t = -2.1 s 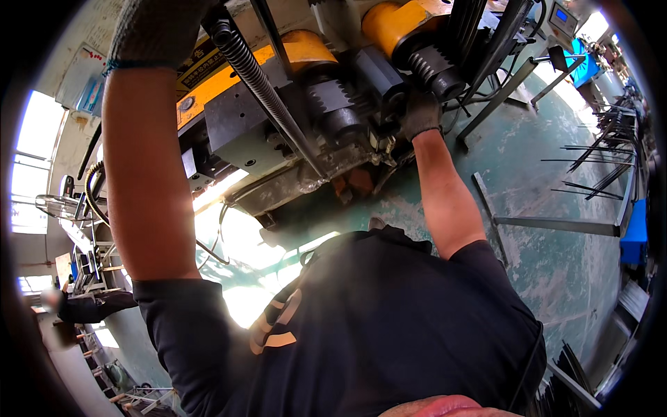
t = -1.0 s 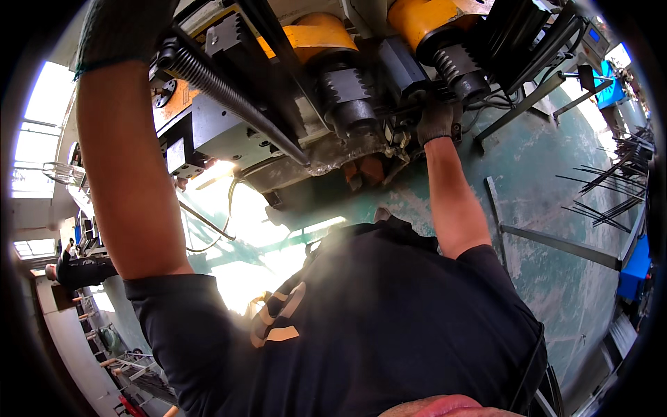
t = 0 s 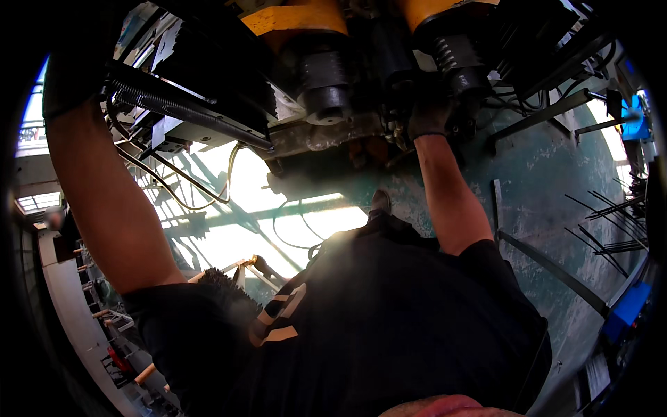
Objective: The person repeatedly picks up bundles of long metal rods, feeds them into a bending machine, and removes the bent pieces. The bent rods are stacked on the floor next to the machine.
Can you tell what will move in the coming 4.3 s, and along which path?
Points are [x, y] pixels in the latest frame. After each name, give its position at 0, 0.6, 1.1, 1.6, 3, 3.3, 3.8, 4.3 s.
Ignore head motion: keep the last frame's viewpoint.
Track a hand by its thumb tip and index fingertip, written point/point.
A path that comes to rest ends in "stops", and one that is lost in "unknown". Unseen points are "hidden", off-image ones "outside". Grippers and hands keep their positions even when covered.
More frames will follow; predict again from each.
bundle of black metal rods: [380, 92] [425, 162] [575, 330] [627, 298] hidden hidden hidden hidden
right hand: [418, 90]/[417, 84] [450, 126]/[452, 119] [585, 306]/[583, 306] [627, 306]/[627, 309] [248, 313]/[235, 303] [235, 310]/[218, 299] [233, 308]/[233, 301] [221, 326]/[225, 320]

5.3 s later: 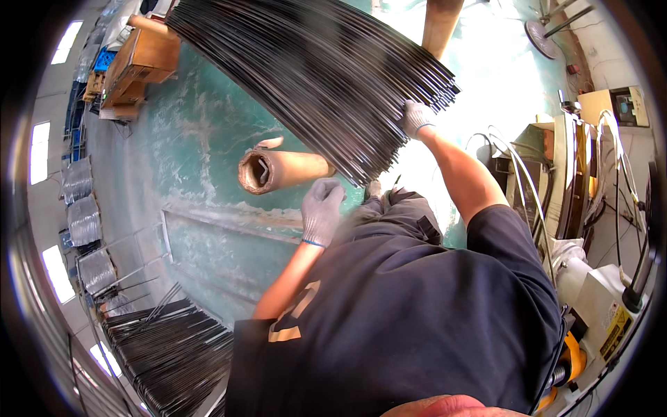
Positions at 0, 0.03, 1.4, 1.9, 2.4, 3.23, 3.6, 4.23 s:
bundle of black metal rods: hidden hidden [434, 220] [501, 250] [532, 286] [526, 283] [523, 274] [531, 283]
left hand: [340, 189]/[340, 184] [342, 187]/[342, 182] [517, 157]/[522, 155] [610, 232]/[613, 237] [603, 229]/[601, 233] [606, 215]/[605, 221] [591, 259]/[587, 264] [587, 281]/[583, 282]
right hand: [401, 118]/[408, 112] [398, 119]/[408, 111] [475, 354]/[480, 351] [486, 382]/[487, 377] [518, 392]/[521, 390] [522, 382]/[521, 376] [514, 383]/[515, 379] [489, 367]/[488, 358]

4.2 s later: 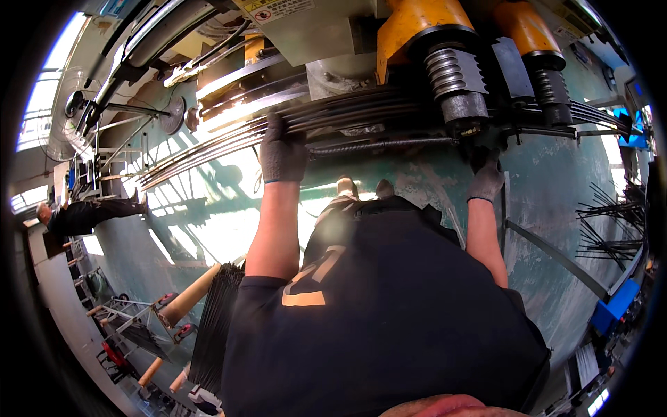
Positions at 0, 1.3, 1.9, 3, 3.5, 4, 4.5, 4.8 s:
bundle of black metal rods: [375, 106] [341, 113] [363, 141] [391, 92] [384, 85] [379, 72] [477, 79] [473, 76]
left hand: [272, 116]/[283, 107] [132, 171]/[149, 162] [211, 196]/[226, 188] [258, 140]/[268, 133] [185, 142]/[198, 118] [114, 32]/[113, 8] unknown
right hand: [495, 151]/[486, 149] [440, 207]/[433, 217] [434, 185]/[438, 187] [494, 151]/[496, 147] [526, 106]/[516, 96] [514, 81]/[510, 79] [497, 76]/[499, 69] [510, 79]/[506, 77]

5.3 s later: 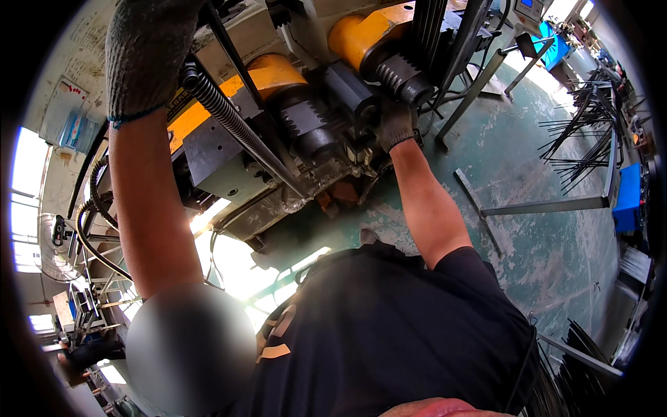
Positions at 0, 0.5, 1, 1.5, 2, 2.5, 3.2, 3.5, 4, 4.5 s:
bundle of black metal rods: [349, 109] [343, 109] [342, 112] [337, 120] [327, 129] [329, 129] [551, 222] [602, 217] [609, 171] hidden
right hand: [374, 91]/[371, 91] [373, 90]/[371, 90] [370, 93]/[367, 93] [367, 105]/[362, 101] [364, 114]/[357, 109] [360, 116]/[358, 109] [568, 203]/[565, 205] [613, 196]/[615, 199] [557, 184]/[561, 177] [439, 255]/[435, 247]

